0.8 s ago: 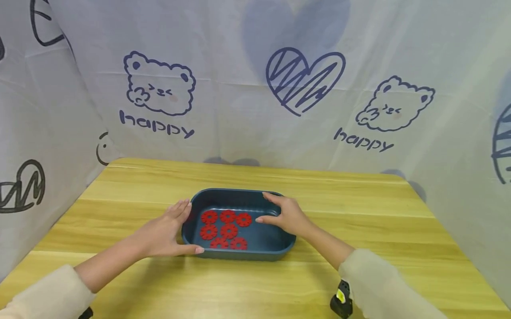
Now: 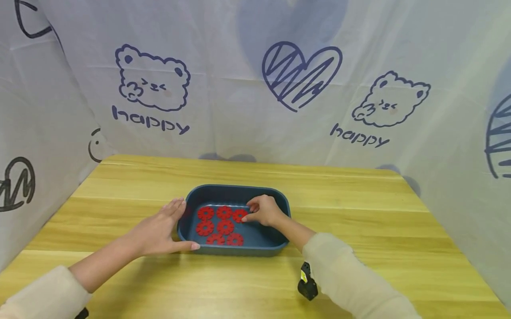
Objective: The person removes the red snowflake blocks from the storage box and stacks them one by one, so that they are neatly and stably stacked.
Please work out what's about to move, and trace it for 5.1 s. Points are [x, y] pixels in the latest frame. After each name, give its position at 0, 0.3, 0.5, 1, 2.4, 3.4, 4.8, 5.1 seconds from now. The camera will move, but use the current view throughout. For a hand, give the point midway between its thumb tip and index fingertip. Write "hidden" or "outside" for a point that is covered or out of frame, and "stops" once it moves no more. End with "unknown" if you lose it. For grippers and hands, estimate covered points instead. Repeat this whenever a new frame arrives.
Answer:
red snowflake block: [240, 215] [240, 216] [240, 216] [241, 216] [257, 203] [291, 205] [317, 229] [317, 229]
right hand: [244, 210] [243, 213] [242, 213] [243, 214] [257, 202] [291, 206] [315, 229] [314, 230]

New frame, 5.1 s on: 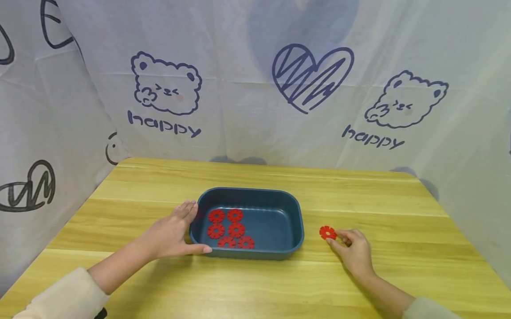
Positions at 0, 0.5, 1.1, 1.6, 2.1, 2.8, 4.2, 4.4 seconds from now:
right hand: [326, 233] [327, 230] [310, 207] [286, 200] [256, 206] [239, 218] [240, 227] [240, 227]

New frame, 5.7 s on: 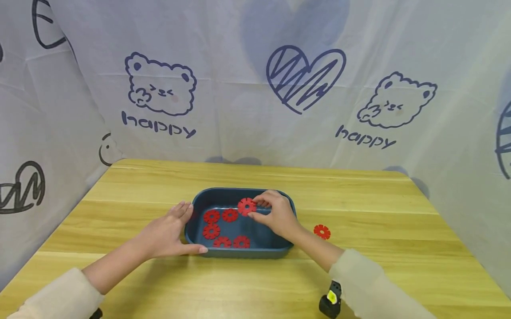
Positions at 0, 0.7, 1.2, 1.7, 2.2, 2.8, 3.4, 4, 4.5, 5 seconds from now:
red snowflake block: [247, 207] [272, 207] [292, 211] [307, 213] [319, 222] [323, 229] stops
right hand: [249, 207] [273, 208] [292, 211] [307, 214] [317, 223] [322, 229] [320, 231] [320, 232] [320, 231] [307, 203]

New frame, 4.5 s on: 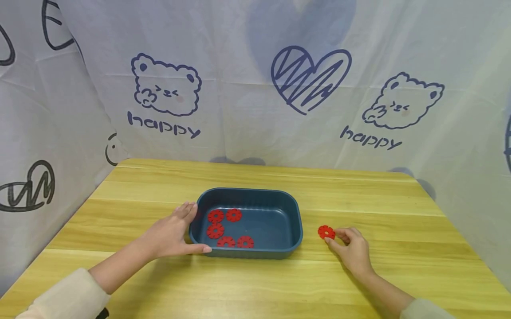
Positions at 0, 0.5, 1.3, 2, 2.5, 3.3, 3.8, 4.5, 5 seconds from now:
red snowflake block: [246, 243] [246, 243] [246, 243] [246, 243] [246, 242] [246, 240] [246, 240] [246, 238] [251, 233]
right hand: [324, 232] [311, 204] [259, 213] [244, 235] [248, 238] [249, 237] [250, 236] [250, 234] [253, 228]

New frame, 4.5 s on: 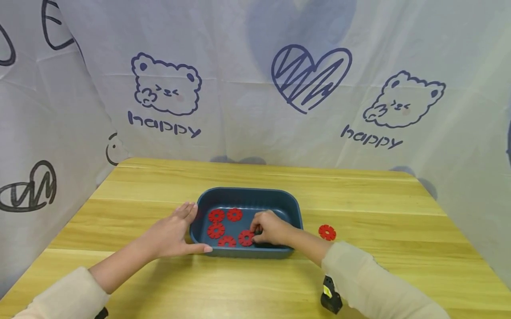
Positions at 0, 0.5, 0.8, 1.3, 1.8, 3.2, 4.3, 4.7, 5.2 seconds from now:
red snowflake block: [247, 237] [251, 233] [256, 225] [269, 215] [287, 214] [328, 229] stops
right hand: [251, 233] [253, 228] [258, 222] [272, 214] [290, 214] [329, 229] stops

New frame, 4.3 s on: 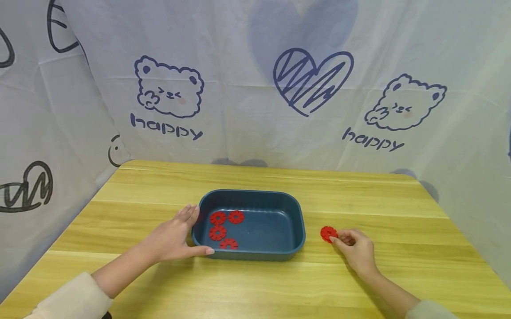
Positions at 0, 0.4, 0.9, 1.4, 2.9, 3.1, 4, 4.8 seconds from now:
right hand: [329, 234] [329, 233] [329, 233] [329, 233] [329, 233] [329, 233] [303, 199] [261, 194]

